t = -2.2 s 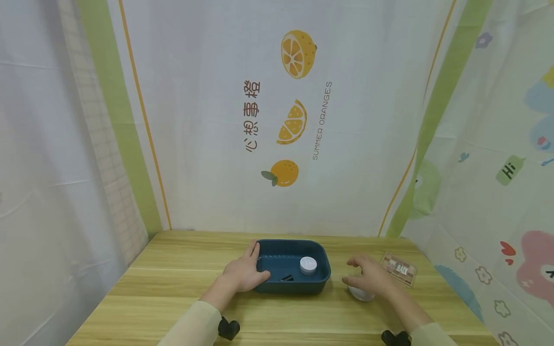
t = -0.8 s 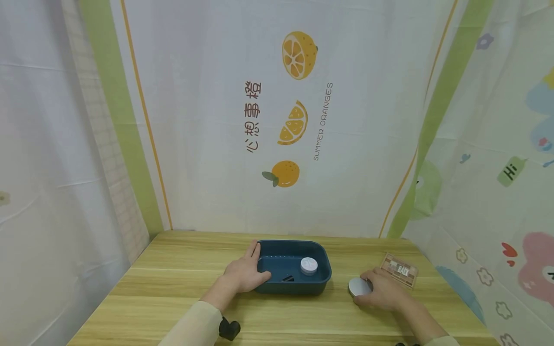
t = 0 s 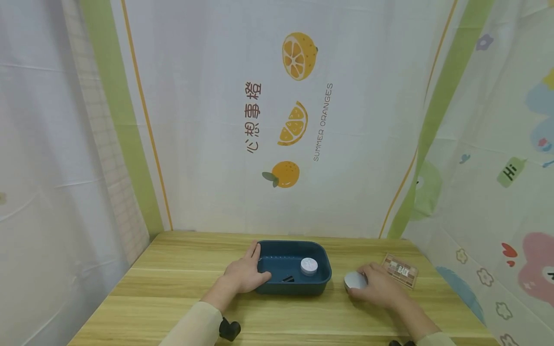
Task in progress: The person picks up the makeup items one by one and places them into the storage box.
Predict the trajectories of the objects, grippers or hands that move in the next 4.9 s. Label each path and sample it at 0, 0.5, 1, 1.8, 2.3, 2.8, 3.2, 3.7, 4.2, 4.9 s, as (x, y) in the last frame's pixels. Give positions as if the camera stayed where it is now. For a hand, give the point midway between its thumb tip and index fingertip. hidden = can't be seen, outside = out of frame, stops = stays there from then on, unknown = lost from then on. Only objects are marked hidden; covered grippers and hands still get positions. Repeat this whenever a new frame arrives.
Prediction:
small round mirror: (356, 281) (350, 271) (345, 264) (333, 258) (324, 258) (312, 261) (305, 262) (294, 261) (283, 258) (278, 259)
right hand: (349, 285) (344, 276) (338, 268) (326, 261) (316, 260) (306, 263) (299, 265) (288, 264) (277, 261) (273, 262)

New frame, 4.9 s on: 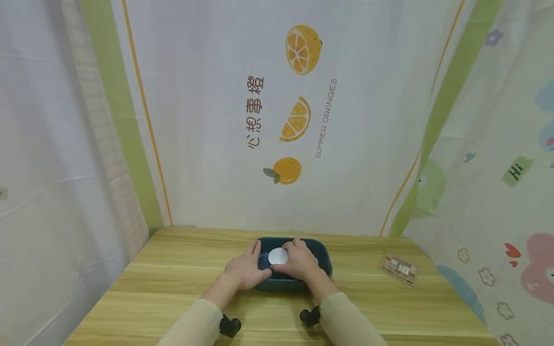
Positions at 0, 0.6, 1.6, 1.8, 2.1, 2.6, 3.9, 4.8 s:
right hand: (273, 259) (273, 264) (273, 265) (272, 263) (272, 257) (280, 248) (333, 241) (378, 258)

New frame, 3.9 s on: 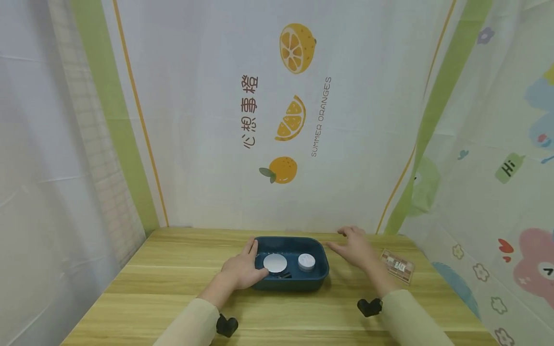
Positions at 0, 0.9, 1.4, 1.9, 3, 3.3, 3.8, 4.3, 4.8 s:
eyeshadow palette: (396, 266) (394, 263) (393, 262) hidden (389, 263) (389, 263) (383, 257) (375, 251) (362, 247)
right hand: (330, 239) (374, 256) (383, 260) unknown

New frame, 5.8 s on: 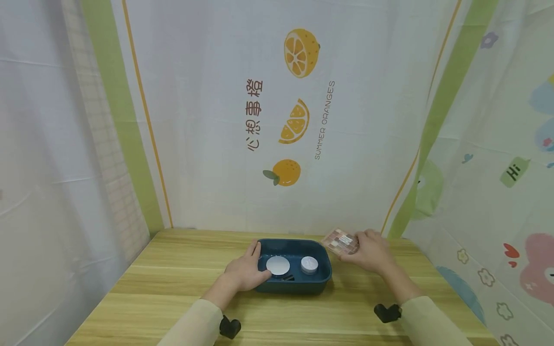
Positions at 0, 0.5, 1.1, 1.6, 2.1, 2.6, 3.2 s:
eyeshadow palette: (340, 243) (322, 249) (301, 255) (293, 260) stops
right hand: (344, 250) (326, 253) (305, 260) (296, 263) stops

